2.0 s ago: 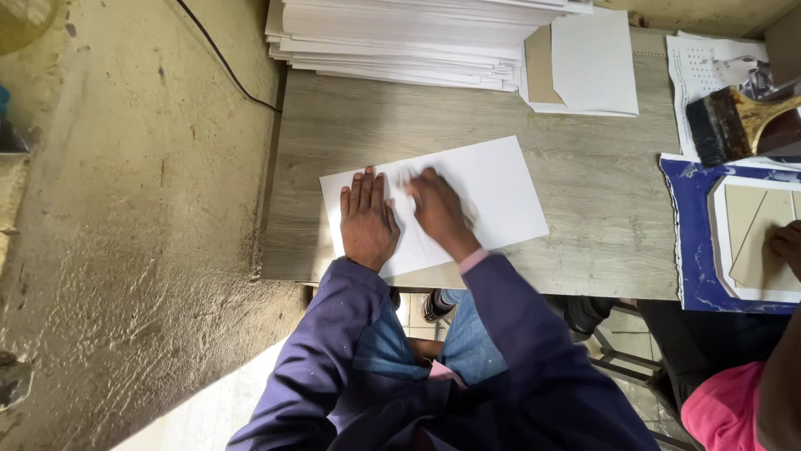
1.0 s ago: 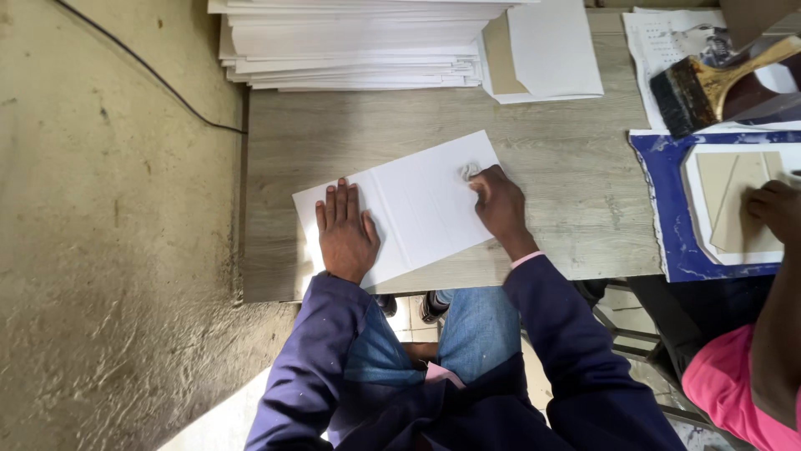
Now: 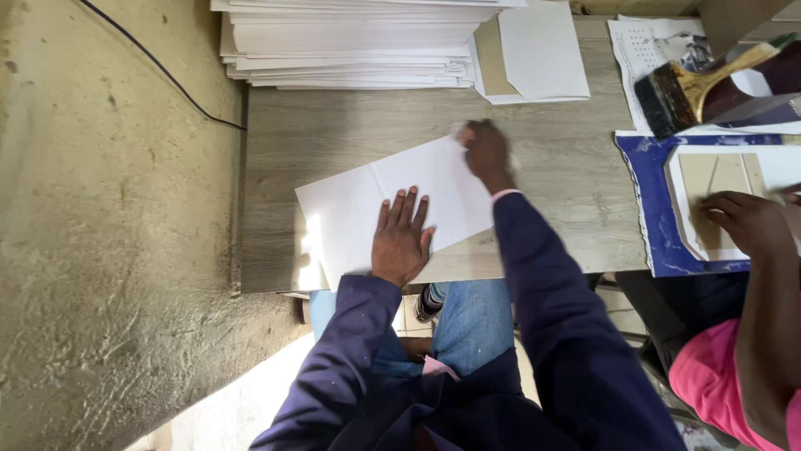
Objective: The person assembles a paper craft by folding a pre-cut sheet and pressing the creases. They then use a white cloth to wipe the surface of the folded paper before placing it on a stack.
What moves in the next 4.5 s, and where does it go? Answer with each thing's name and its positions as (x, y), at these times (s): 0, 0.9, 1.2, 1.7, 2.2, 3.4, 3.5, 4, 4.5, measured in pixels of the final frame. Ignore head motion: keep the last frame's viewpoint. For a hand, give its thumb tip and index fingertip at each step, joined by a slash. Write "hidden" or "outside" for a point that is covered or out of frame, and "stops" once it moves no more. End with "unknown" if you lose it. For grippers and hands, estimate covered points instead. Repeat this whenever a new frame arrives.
white paper-covered cardboard cover: (403, 207) (410, 201) (408, 203) (405, 200) (404, 198) (405, 190) stops
white wiping cloth: (461, 133) (365, 197) (331, 224) (369, 158) (484, 139) (443, 211) (424, 218) (414, 236) (350, 189)
left hand: (435, 228)/(426, 197) (423, 221)/(407, 207) (433, 235)/(416, 206) (440, 229)/(413, 191) (349, 212)/(328, 184) (347, 212)/(326, 185) (348, 213)/(328, 186) (351, 214)/(329, 186) (377, 227)/(326, 188)
right hand: (467, 144)/(465, 130) (324, 234)/(321, 235) (331, 231)/(337, 236) (374, 167)/(374, 163) (480, 146)/(481, 142) (448, 222)/(445, 222) (434, 231)/(428, 229) (425, 248)/(419, 251) (349, 193)/(348, 192)

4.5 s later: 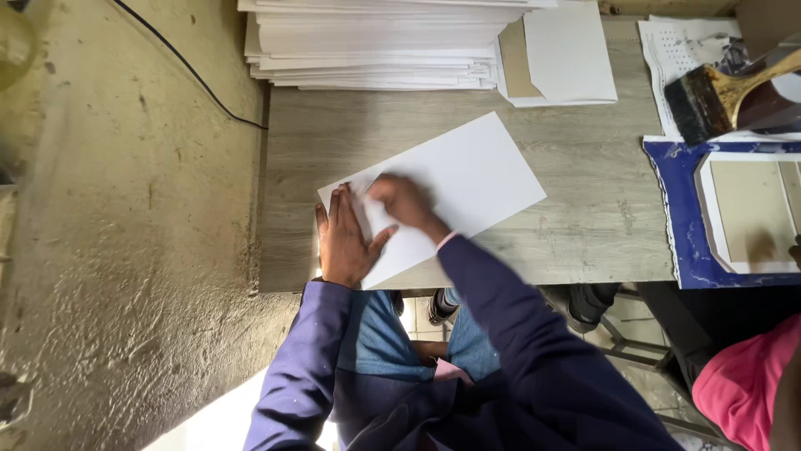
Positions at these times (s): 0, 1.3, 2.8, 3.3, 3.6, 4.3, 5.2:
white paper-covered cardboard cover: (432, 199) outside outside outside outside outside hidden
white wiping cloth: (369, 192) (346, 238) (368, 225) (368, 225) (398, 129) (405, 123) (405, 123)
white pre-cut sheet with cardboard panels: (557, 54) (557, 54) (558, 197) (495, 299) (490, 300) (469, 300) (436, 265)
left hand: (396, 232)/(347, 191) (317, 243)/(322, 229) (338, 223)/(334, 210) (414, 253)/(405, 266) (438, 193)/(425, 170) (449, 308)/(445, 294) (328, 227)/(332, 218)
right hand: (369, 196)/(368, 195) outside (597, 234)/(600, 243) (546, 326)/(540, 307) (544, 326)/(538, 307) (534, 287)/(513, 279) (550, 211)/(534, 211)

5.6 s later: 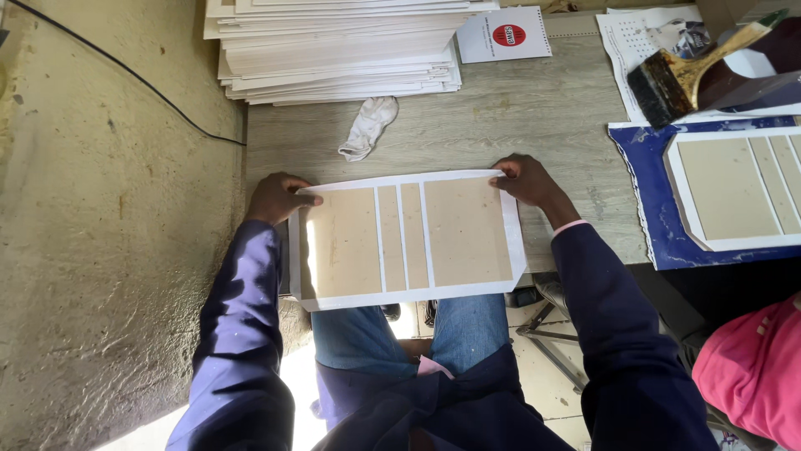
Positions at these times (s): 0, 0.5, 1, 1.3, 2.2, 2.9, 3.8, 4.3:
white wiping cloth: (368, 128) (368, 128) (368, 128) (368, 128) (368, 128) (368, 128) (376, 157) (398, 110)
left hand: (318, 201)/(312, 190) (386, 200)/(377, 181) (399, 211)/(398, 183) (397, 207)/(400, 198) (350, 208)/(347, 196) (347, 210)/(331, 189) (340, 208)/(331, 196) (396, 306)/(399, 336)
right hand: (490, 184)/(490, 175) (395, 213)/(410, 178) (399, 212)/(409, 197) (398, 209)/(399, 186) (410, 213)/(423, 188) (437, 188)/(449, 183) (362, 198)/(363, 192) (393, 168)/(396, 129)

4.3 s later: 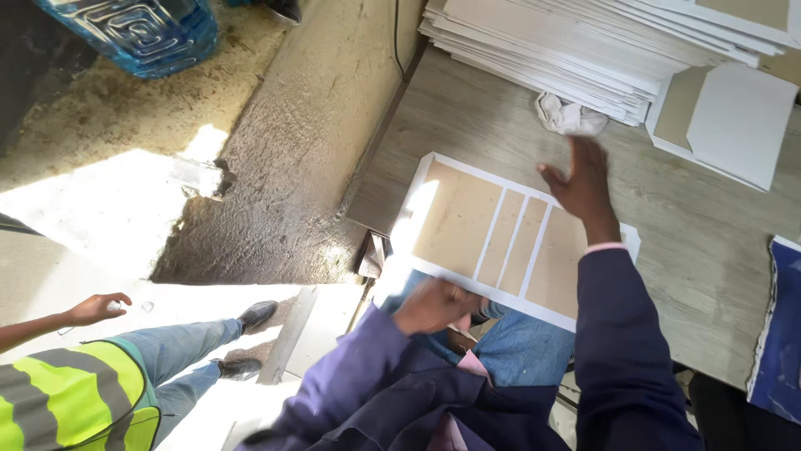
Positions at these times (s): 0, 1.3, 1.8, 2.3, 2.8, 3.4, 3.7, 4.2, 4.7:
white pre-cut sheet with cardboard panels: (513, 244) (578, 232) (514, 228) stops
left hand: (486, 298)/(472, 325) (465, 190)/(466, 185) (507, 177)/(494, 154) (524, 190)/(524, 175) (529, 201)/(528, 189) (522, 195)/(523, 193) (502, 189)/(495, 162) (486, 182)/(482, 154) (479, 179)/(478, 162)
right hand: (539, 169)/(566, 134) (701, 179)/(732, 186) (524, 202)/(547, 180) (532, 206)/(547, 181) (528, 208)/(541, 197) (528, 210)/(544, 192) (530, 210)/(554, 202) (540, 216)/(565, 209) (561, 217)/(591, 223)

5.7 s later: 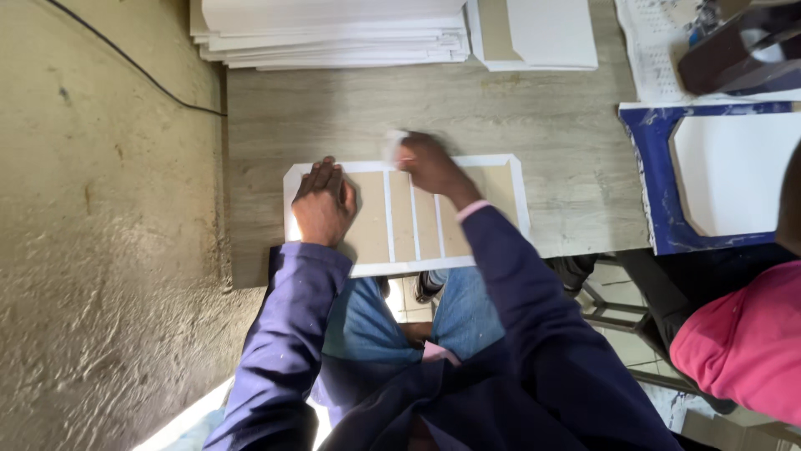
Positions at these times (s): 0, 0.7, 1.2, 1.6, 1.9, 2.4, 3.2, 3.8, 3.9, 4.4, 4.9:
white wiping cloth: (397, 148) (355, 107) (410, 87) stops
white pre-cut sheet with cardboard panels: (407, 215) (407, 216) (406, 225) (413, 293) (433, 241) (418, 237) (418, 252) stops
left hand: (345, 181)/(341, 166) (364, 257)/(348, 287) (341, 282)/(342, 286) (332, 239)/(301, 231) (349, 131)/(358, 136) (345, 129)/(357, 128) (347, 151)/(349, 145) (344, 170)/(352, 159) (349, 169)/(354, 160) (347, 161)/(351, 155) (366, 192)/(366, 183)
right hand: (398, 165)/(404, 160) (350, 136)/(354, 84) (406, 144)/(410, 122) (424, 203)/(418, 205) (461, 133)/(458, 134) (463, 119)/(464, 114) (463, 138)/(460, 142) (465, 140)/(462, 143) (466, 141)/(462, 144) (450, 149)/(438, 147) (384, 185)/(388, 171)

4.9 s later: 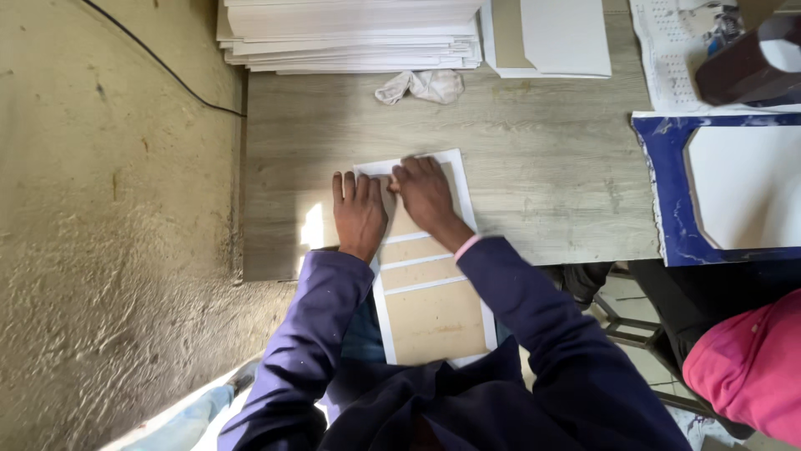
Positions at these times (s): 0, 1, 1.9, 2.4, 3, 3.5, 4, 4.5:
white wiping cloth: (421, 88) (412, 84) (380, 106) (392, 102) stops
white pre-cut sheet with cardboard panels: (421, 258) (426, 255) (424, 259) (419, 247) (402, 212) (428, 256) (429, 260) (424, 262)
left hand: (373, 192)/(373, 183) (381, 188)/(383, 167) (339, 198)/(348, 188) (329, 212)/(338, 207) (323, 199)/(327, 182) (359, 175)/(371, 173) (364, 176)/(363, 170) (358, 178)/(357, 173)
right hand: (391, 187)/(395, 173) (442, 98)/(433, 77) (401, 117)/(430, 91) (384, 337)/(377, 331) (589, 187)/(569, 178) (484, 174)/(478, 170) (484, 156)/(483, 152) (487, 165)/(479, 167)

